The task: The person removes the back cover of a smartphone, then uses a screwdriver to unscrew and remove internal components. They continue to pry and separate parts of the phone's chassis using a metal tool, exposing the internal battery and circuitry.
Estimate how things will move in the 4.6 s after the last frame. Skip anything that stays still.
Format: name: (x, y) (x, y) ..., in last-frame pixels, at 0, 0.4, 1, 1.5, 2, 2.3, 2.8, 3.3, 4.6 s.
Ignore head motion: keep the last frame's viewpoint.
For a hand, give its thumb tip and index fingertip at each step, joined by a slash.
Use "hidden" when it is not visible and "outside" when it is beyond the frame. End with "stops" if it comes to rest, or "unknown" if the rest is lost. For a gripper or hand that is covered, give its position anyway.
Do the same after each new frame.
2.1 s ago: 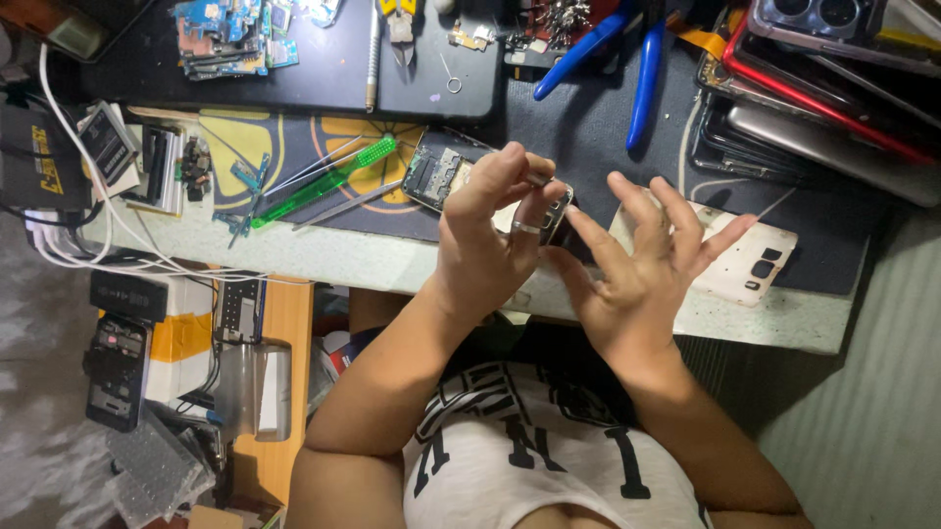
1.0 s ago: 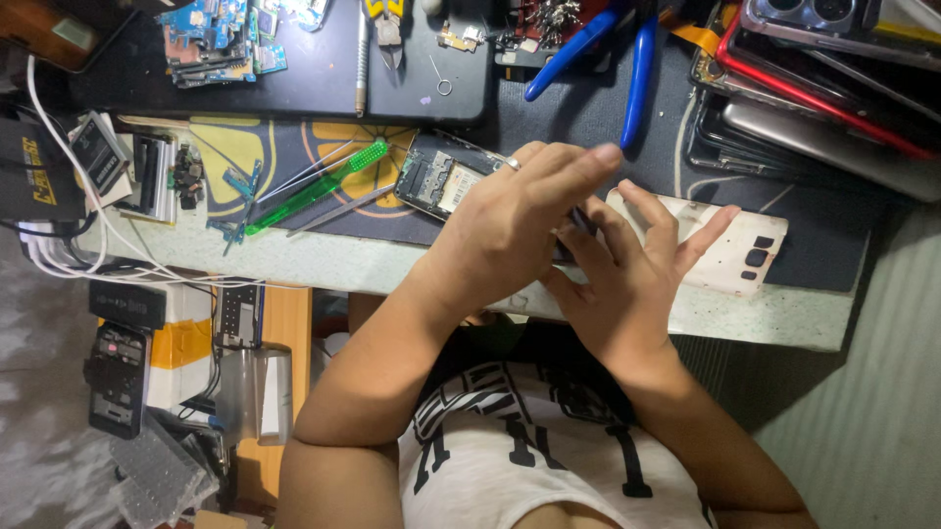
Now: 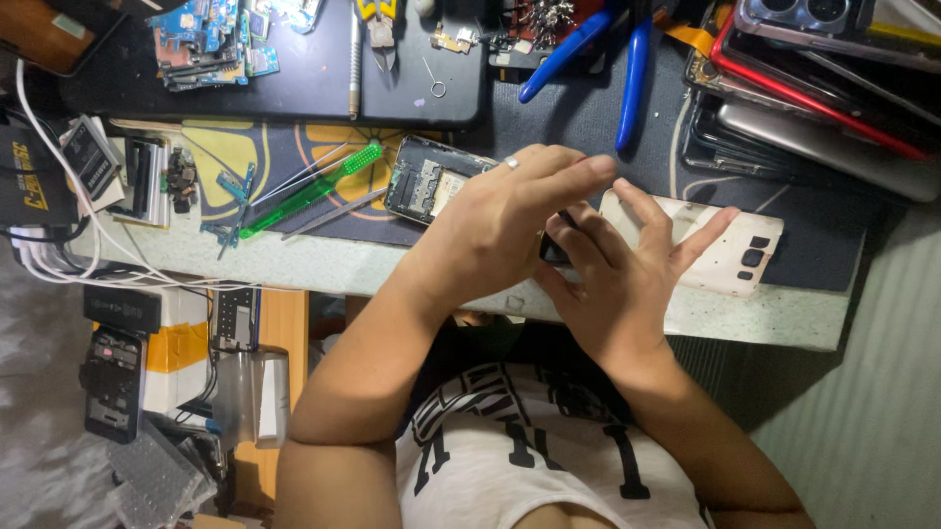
opened smartphone with gold frame: (456, 191) (450, 187) (446, 193) (437, 191) (480, 198) (477, 200) (520, 213) (431, 181) (479, 223)
silver screwdriver with red cap: hidden hidden hidden (550, 167) (480, 148) (489, 158) (498, 196) hidden (384, 192)
left hand: (562, 228)/(590, 157) (572, 192)/(589, 132) (566, 183)/(581, 141) (558, 178)/(542, 124) (510, 159)/(454, 119) (513, 159)/(468, 118) (526, 160)/(505, 122) (522, 184)/(522, 155) (432, 210)/(331, 159)
right hand: (530, 265)/(558, 234) (530, 262)/(554, 229) (531, 269)/(553, 224) (527, 264)/(550, 227) (522, 266)/(547, 214) (522, 265)/(544, 215) (519, 265)/(551, 217) (528, 263)/(551, 217) (517, 279)/(529, 186)

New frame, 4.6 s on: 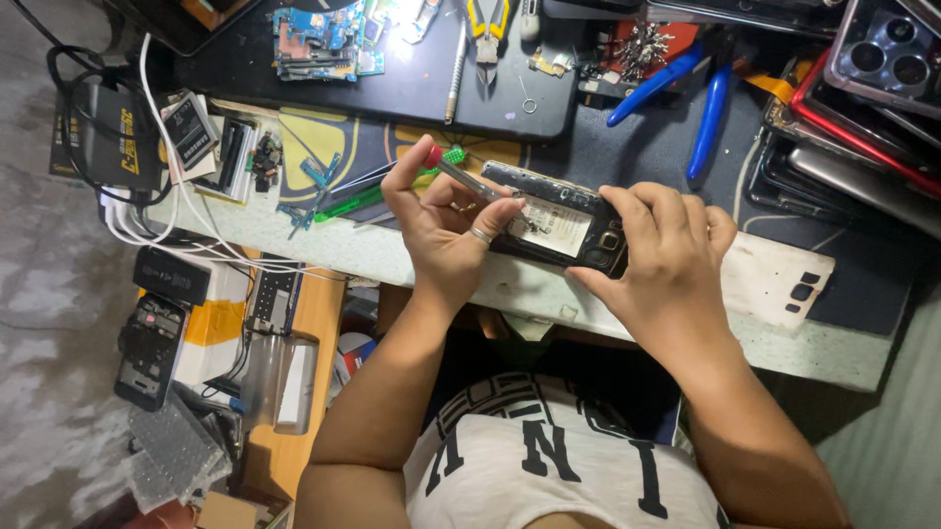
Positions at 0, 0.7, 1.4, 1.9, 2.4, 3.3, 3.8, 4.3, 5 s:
opened smartphone with gold frame: (550, 222) (555, 220) (554, 221) (561, 224) (576, 227) (575, 228) (560, 218) (559, 221) (562, 226)
silver screwdriver with red cap: (470, 181) (442, 172) (448, 191) (528, 153) (563, 163) (527, 169) (509, 172) (491, 163) (441, 176)
left hand: (510, 204)/(429, 144) (471, 189)/(389, 123) (453, 223)/(441, 179) (555, 166)/(512, 107) (560, 181)/(554, 139) (561, 200)/(566, 172) (544, 172)/(523, 147) (524, 171)/(465, 140) (531, 164)/(526, 137)
right hand: (574, 279)/(607, 192) (574, 279)/(611, 193) (575, 278)/(602, 191) (571, 275)/(587, 207) (577, 275)/(596, 209) (574, 277)/(592, 191) stops

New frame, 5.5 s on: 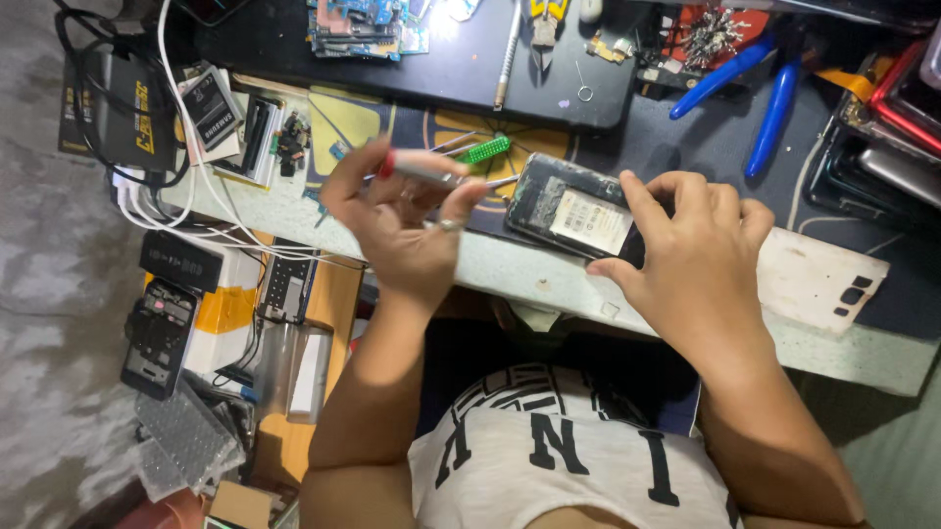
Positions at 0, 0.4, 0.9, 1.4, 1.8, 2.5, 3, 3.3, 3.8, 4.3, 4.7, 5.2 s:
opened smartphone with gold frame: (585, 215) (600, 204) (608, 210) (618, 215) (618, 215) (607, 208) (601, 211) (602, 210) (605, 207) (653, 177) (648, 177) (600, 216)
silver screwdriver with red cap: (432, 175) (445, 222) (480, 223) (472, 222) (462, 225) (453, 209) stops
thin metal pry tool: (500, 182) (500, 182) (500, 182) (500, 182) (457, 193) (478, 277) (539, 276) (535, 273) (532, 279) (523, 265) (510, 260) (434, 281)
left hand: (480, 187)/(385, 149) (460, 225)/(413, 214) (469, 234)/(459, 221) (463, 206)/(461, 199) (435, 199)/(427, 202) (521, 259)/(526, 246) (535, 264)/(551, 250) (549, 256)/(545, 251) (547, 266)/(549, 262) (548, 254)/(525, 245) (540, 250)/(521, 238) (475, 254)/(454, 244)
right hand: (591, 274)/(626, 180) (590, 265)/(651, 180) (633, 237)/(656, 259) (514, 238)/(498, 215) (501, 225)/(489, 208) (610, 281)/(658, 221) (610, 271)/(645, 220) (614, 269)/(648, 217) (623, 261)/(651, 214) (693, 209)/(703, 196) (692, 199)/(704, 189) (626, 270)/(635, 250)

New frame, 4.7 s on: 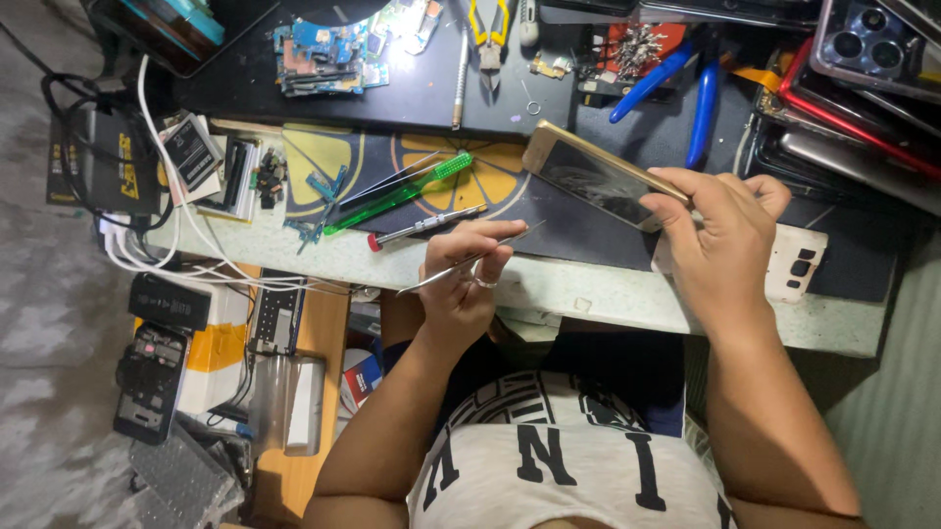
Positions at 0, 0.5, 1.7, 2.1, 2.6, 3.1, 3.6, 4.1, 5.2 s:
opened smartphone with gold frame: (603, 179) (563, 219) (561, 228) (565, 229) (568, 229) (560, 221) (565, 226) (565, 222) (557, 217)
thin metal pry tool: (469, 260) (398, 282) (502, 335) (498, 333) (497, 330) (501, 328) (523, 343) hidden (518, 313)
left hand: (508, 255)/(488, 244) (446, 262)/(425, 253) (531, 275)/(542, 253) (536, 275)/(545, 251) (547, 273)/(553, 254) (545, 270)/(553, 252) (560, 283)/(566, 263) (567, 263)/(571, 254) (544, 260)/(557, 249)
right hand: (645, 197)/(656, 186) (593, 268)/(598, 248) (578, 214)/(585, 198) (581, 210)/(585, 196) (584, 210)/(585, 196) (593, 222)/(598, 184) (600, 217)/(592, 172) (597, 219)/(591, 191) (594, 224)/(578, 183)

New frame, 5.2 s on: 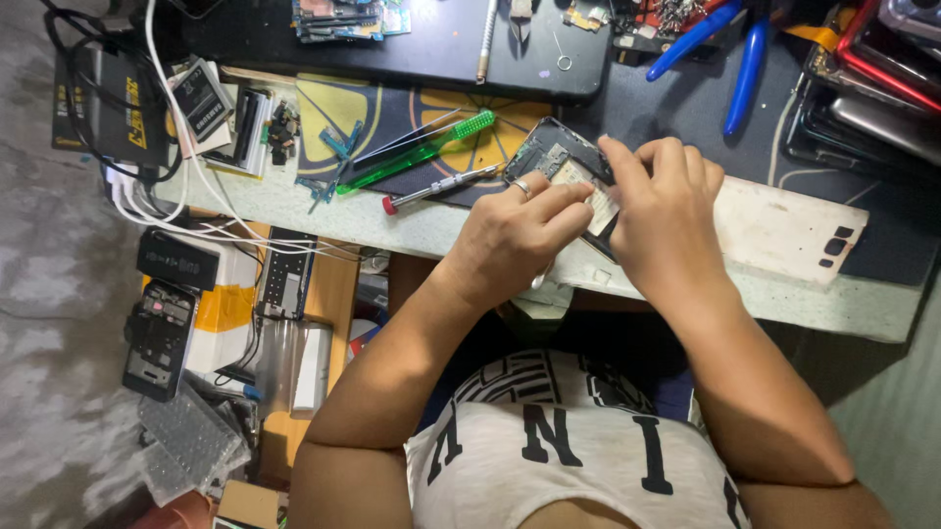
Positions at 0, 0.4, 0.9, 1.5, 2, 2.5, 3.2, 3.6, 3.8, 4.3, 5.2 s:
opened smartphone with gold frame: (579, 182) (574, 187) (572, 185) (572, 185) (574, 185) (578, 182) (583, 186) (587, 192) (590, 185) (561, 159) (618, 147)
thin metal pry tool: (540, 276) (522, 310) (551, 230) (554, 225) (490, 251) (468, 234) (464, 233) (462, 244) (491, 291) (517, 268) (568, 222)
left hand: (566, 225)/(581, 213) (557, 241)/(568, 216) (557, 233)/(563, 209) (556, 219)/(564, 200) (509, 237)/(511, 222) (502, 220)/(497, 210) (502, 218)/(498, 208) (505, 222)/(508, 207) (541, 248)/(542, 216) (547, 218)/(537, 204) (525, 191)/(558, 169)
right hand: (618, 191)/(605, 145) (609, 196)/(617, 151) (589, 191)/(610, 160) (589, 190)/(609, 162) (585, 208)/(624, 151) (570, 251)/(627, 177) (592, 231)/(621, 181) (604, 227)/(626, 187) (611, 221)/(629, 185) (565, 263)/(566, 199) (654, 155)/(651, 144)

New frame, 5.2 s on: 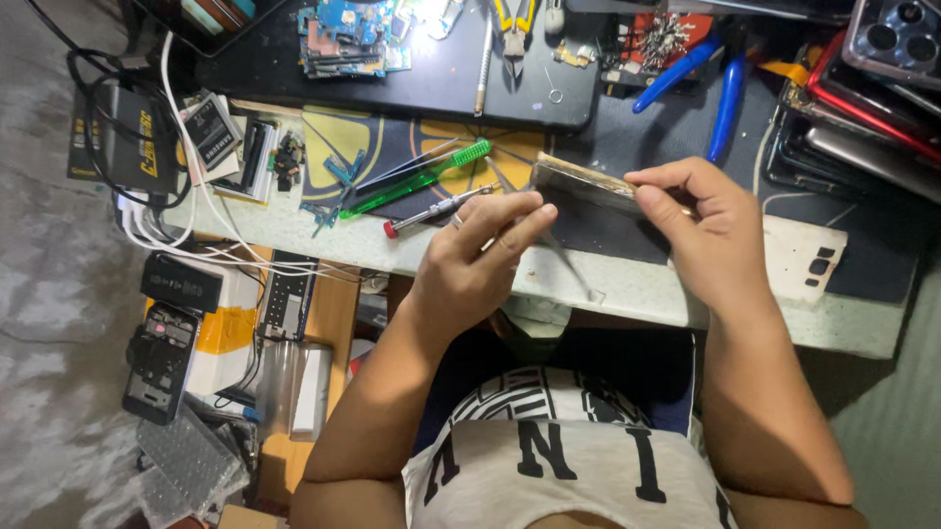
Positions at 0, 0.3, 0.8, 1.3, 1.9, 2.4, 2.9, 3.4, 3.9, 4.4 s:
opened smartphone with gold frame: (606, 184) (605, 189) (598, 202) (599, 205) (601, 208) (603, 212) (605, 213) stops
thin metal pry tool: (559, 257) (527, 216) (525, 263) (528, 257) (533, 259) (547, 267) (547, 266) (581, 222) (593, 200) (527, 245)
left hand: (518, 227)/(548, 208) (533, 239)/(538, 223) (564, 250)/(535, 247) (571, 242)/(542, 245) (583, 244)/(565, 238) (577, 253)/(581, 241) (574, 254)/(580, 239) (577, 232)/(592, 212) (587, 216)/(593, 198) (564, 232)/(573, 222)
right hand: (640, 191)/(636, 181) (643, 197)/(637, 189) (637, 204)/(637, 203) (634, 205)/(634, 204) (631, 207)/(631, 209) (626, 210)/(629, 209) (627, 211)/(629, 212) stops

